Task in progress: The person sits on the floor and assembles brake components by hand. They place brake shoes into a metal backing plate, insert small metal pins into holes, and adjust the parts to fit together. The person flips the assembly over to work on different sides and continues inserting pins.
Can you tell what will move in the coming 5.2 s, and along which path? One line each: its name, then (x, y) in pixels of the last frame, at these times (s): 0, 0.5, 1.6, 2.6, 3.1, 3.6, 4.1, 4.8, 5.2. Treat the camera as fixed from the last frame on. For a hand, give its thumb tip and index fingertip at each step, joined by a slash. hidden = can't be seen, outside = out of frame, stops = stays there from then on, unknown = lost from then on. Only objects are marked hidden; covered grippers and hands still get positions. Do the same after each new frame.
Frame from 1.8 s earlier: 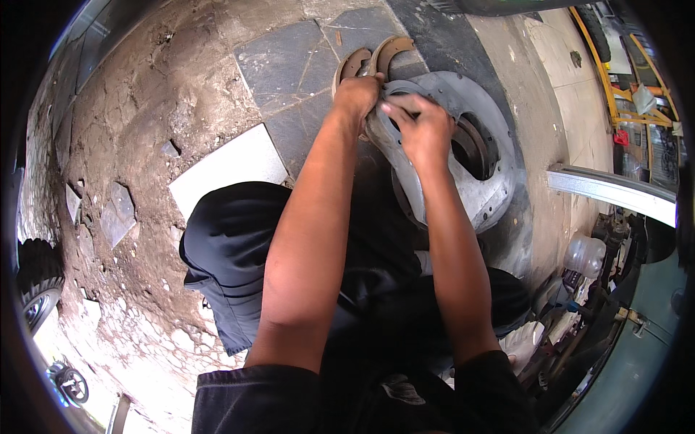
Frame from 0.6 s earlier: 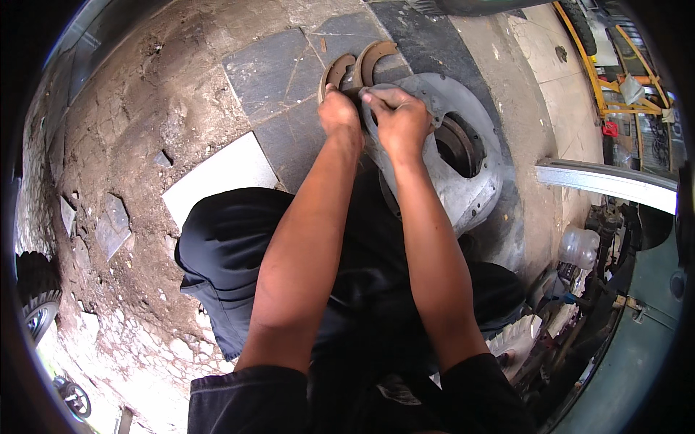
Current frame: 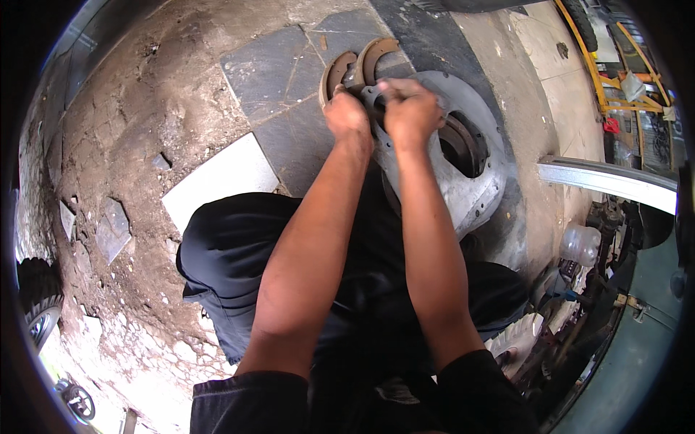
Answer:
reddish-brown piece of sandpaper: (389, 89) (435, 102) (427, 102) (431, 187) (431, 174) (421, 169) (422, 179) (433, 174) (425, 164)
left hand: (335, 84)/(343, 97) (341, 78)/(365, 81) (362, 73)/(349, 77) (366, 78)/(360, 82) (368, 74)/(358, 76) (370, 73)/(360, 78) stops
right hand: (379, 88)/(388, 87) (424, 99)/(430, 93) (417, 97)/(420, 95) (420, 179)/(421, 173) (420, 168)/(422, 163) (413, 167)/(416, 160) (412, 177)/(418, 172) (419, 171)/(426, 162) (415, 160)/(421, 152)

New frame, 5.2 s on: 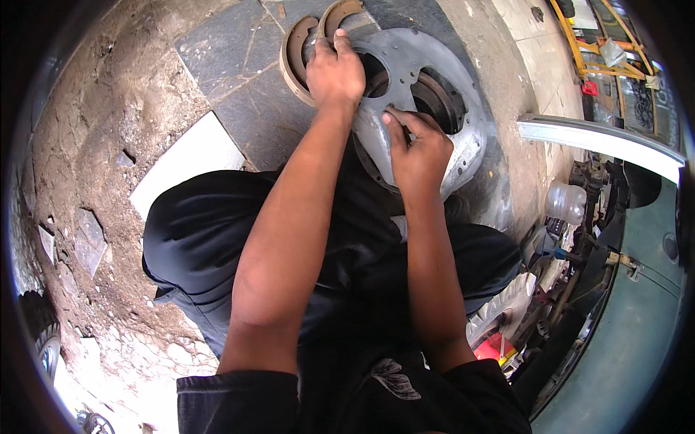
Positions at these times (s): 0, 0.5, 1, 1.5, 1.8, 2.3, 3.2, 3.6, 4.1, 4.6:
reddish-brown piece of sandpaper: (399, 123) (398, 123) (402, 123) (403, 142) (406, 155) (401, 119) (381, 136) (396, 135) (397, 129) (404, 151)
left hand: (337, 31)/(325, 43) (339, 32)/(327, 42) (339, 31)/(325, 38) (333, 33)/(327, 44) (334, 34)/(326, 44) (337, 33)/(325, 42) (331, 34)/(324, 42) (348, 42)/(333, 53) (358, 55)/(330, 54) (354, 52)/(327, 52)
right hand: (388, 120)/(394, 110) (387, 119)/(390, 109) (386, 122)/(389, 111) (388, 136)/(395, 130) (391, 144)/(399, 140) (388, 117)/(397, 115) (374, 134)/(378, 131) (384, 128)/(396, 127) (381, 127)/(396, 127) (389, 146)/(400, 142)

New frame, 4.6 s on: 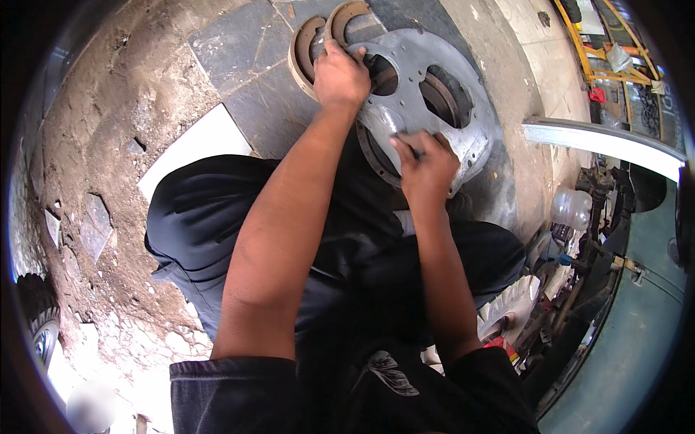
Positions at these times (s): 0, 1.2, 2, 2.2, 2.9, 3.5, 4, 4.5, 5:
reddish-brown piece of sandpaper: (407, 146) (452, 146) (388, 128) (436, 124) (438, 165) (444, 152) (464, 126) (465, 122) (467, 119)
left hand: (361, 51)/(335, 51) (385, 24)/(375, 43) (372, 112)/(368, 105) (376, 108)/(373, 107) (404, 131)/(395, 95) (410, 132)/(409, 100) (422, 130)/(406, 106) (410, 121)/(396, 85) (414, 125)/(404, 89)
right hand: (392, 141)/(404, 138) (463, 126)/(464, 120) (391, 135)/(383, 123) (430, 124)/(418, 124) (408, 185)/(452, 161) (462, 127)/(474, 120) (479, 103)/(501, 102) (442, 115)/(463, 94) (476, 95)/(499, 86)

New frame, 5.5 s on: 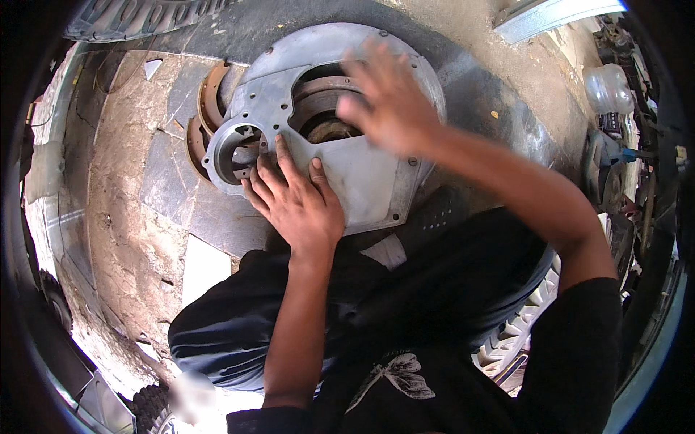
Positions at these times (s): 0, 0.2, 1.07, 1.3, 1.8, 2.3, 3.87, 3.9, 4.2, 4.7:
reddish-brown piece of sandpaper: (402, 75) (398, 72) (380, 62) (381, 62) (383, 61) (365, 61) (352, 133) (351, 132) (321, 135) (337, 123)
left hand: (314, 160)/(276, 137) (326, 155)/(289, 129) (318, 159)/(283, 133) (315, 160)/(280, 134) (319, 160)/(287, 133) (314, 160)/(282, 135) (335, 159)/(314, 129) (333, 160)/(315, 129) (314, 151)/(298, 136) (311, 141)/(294, 127)
right hand: (350, 90)/(359, 40) (381, 44)/(403, 6) (354, 41)/(376, 2) unknown

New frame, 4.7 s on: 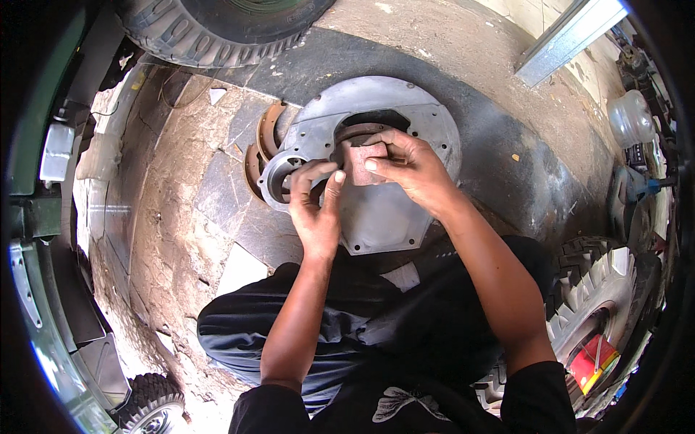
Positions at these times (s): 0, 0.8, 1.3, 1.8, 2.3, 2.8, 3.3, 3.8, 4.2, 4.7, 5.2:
reddish-brown piece of sandpaper: (363, 163) (356, 165) (371, 169) (362, 169) (352, 176) (349, 171) (355, 173) (453, 128) (434, 114) (438, 114) (445, 126)
left hand: (342, 176)/(329, 164) (344, 179)/(330, 159) (364, 193)/(367, 177) (360, 186)/(343, 163) (340, 184)/(330, 163) (339, 175)/(342, 158) (340, 180)/(349, 162) (420, 194)/(402, 159) (428, 202)/(406, 163) (428, 200)/(408, 158) (423, 199)/(402, 163)
right hand: (366, 165)/(362, 147) (362, 172)/(358, 146) (371, 177)/(368, 162) (376, 160)/(367, 154) (369, 171)/(359, 160) (361, 173)/(351, 174) (353, 188)/(356, 161) (443, 140)/(446, 124) (428, 121)/(429, 108) (430, 122)/(432, 109) (438, 136)/(440, 122)

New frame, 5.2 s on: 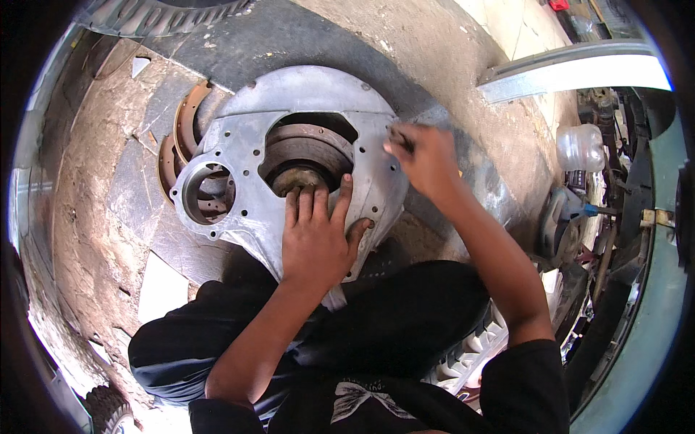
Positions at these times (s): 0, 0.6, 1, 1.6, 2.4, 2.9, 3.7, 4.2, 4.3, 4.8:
reddish-brown piece of sandpaper: (397, 138) (406, 125) (412, 134) (408, 119) (406, 128) (406, 118) (402, 144) (400, 113) (401, 107) (403, 117)
left hand: (362, 221)/(343, 176) (365, 221)/(346, 173) (364, 223)/(346, 177) (364, 219)/(347, 172) (363, 214)/(340, 170) (388, 186)/(358, 137) (382, 182)/(349, 136) (373, 173)/(352, 137) (376, 172)/(354, 138) (372, 167)/(353, 138)
right hand: (388, 148)/(392, 131) (392, 131)/(399, 121) (397, 137)/(408, 127) (392, 122)/(404, 119) (392, 131)/(399, 125) (393, 126)/(398, 113) (389, 148)/(395, 139) (385, 117)/(396, 115) (385, 107)/(394, 107) (389, 114)/(396, 113)

